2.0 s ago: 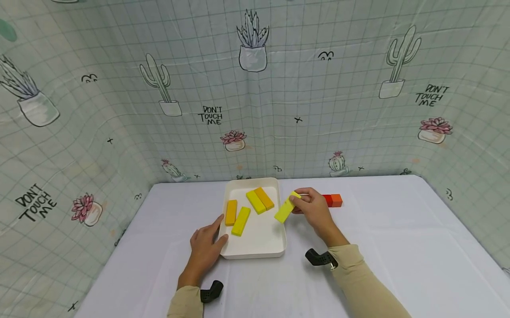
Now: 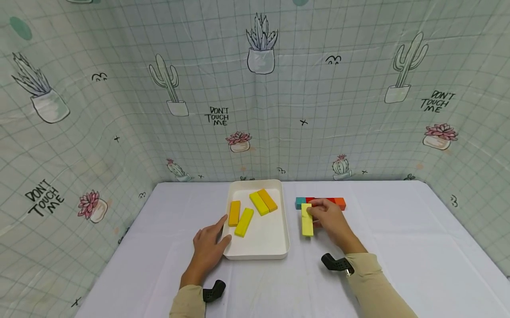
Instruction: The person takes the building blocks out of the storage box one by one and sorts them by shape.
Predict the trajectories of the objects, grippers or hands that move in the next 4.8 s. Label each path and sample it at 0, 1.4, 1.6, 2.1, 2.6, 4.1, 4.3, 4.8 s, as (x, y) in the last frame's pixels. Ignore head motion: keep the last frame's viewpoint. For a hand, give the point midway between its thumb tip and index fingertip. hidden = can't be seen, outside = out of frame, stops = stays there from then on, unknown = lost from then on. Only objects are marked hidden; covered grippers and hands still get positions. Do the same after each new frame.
right hand: (309, 205) (307, 214) (307, 213) (308, 214) (307, 215) (282, 191) (278, 189) (267, 189)

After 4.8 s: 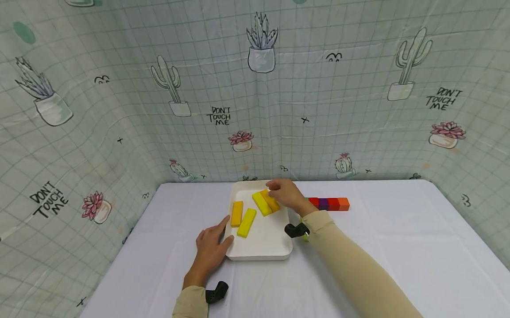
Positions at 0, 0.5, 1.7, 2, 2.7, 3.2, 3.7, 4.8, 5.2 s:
right hand: (270, 189) (265, 190) (263, 203) (263, 203) (264, 200) (263, 199) (262, 196) (271, 188) (275, 187)

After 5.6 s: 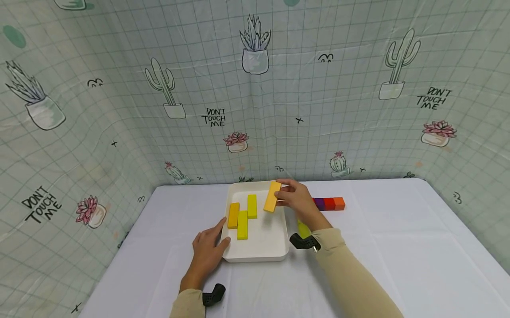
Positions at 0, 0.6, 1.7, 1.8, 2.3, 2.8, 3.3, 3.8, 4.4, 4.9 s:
orange rectangular block: (272, 197) (280, 201) (297, 207) (299, 208) (311, 212) (316, 218) (317, 222) (314, 224) stops
right hand: (277, 186) (285, 190) (302, 196) (304, 196) (315, 200) (319, 204) (319, 208) (317, 210) stops

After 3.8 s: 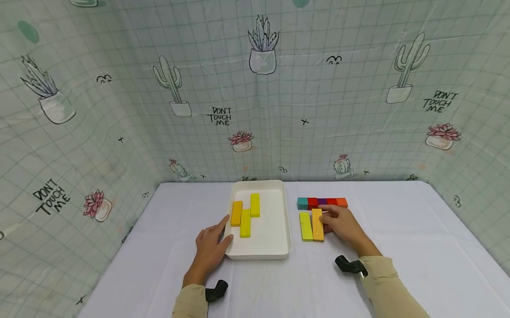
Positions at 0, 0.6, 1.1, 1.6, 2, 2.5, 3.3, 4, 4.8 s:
right hand: (320, 211) (319, 212) (318, 213) (318, 215) (318, 216) (316, 208) (292, 200) (275, 193) (262, 191)

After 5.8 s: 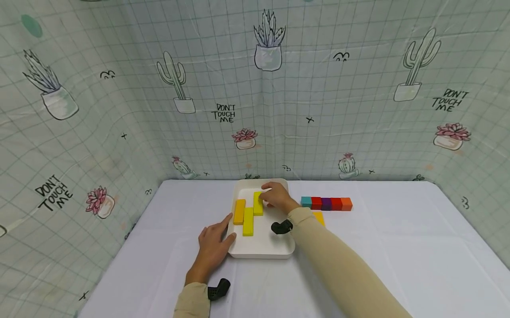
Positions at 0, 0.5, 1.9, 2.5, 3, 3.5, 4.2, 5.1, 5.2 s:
yellow rectangular block: (258, 203) (258, 204) (260, 208) (262, 205) (266, 201) (270, 203) (278, 202) (285, 205) (288, 205)
right hand: (262, 192) (261, 196) (261, 198) (263, 194) (270, 187) (273, 189) (282, 190) (290, 192) (292, 192)

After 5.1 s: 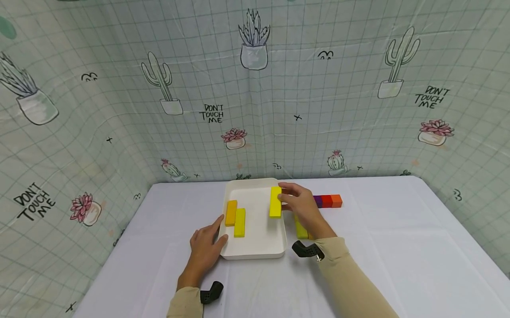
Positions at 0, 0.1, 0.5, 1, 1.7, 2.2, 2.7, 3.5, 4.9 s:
yellow rectangular block: (276, 202) (278, 202) (288, 203) (300, 205) (314, 208) (321, 218) (322, 224) (321, 223) (320, 227)
right hand: (280, 189) (282, 190) (291, 190) (303, 193) (316, 198) (321, 207) (320, 213) (323, 215) (289, 197)

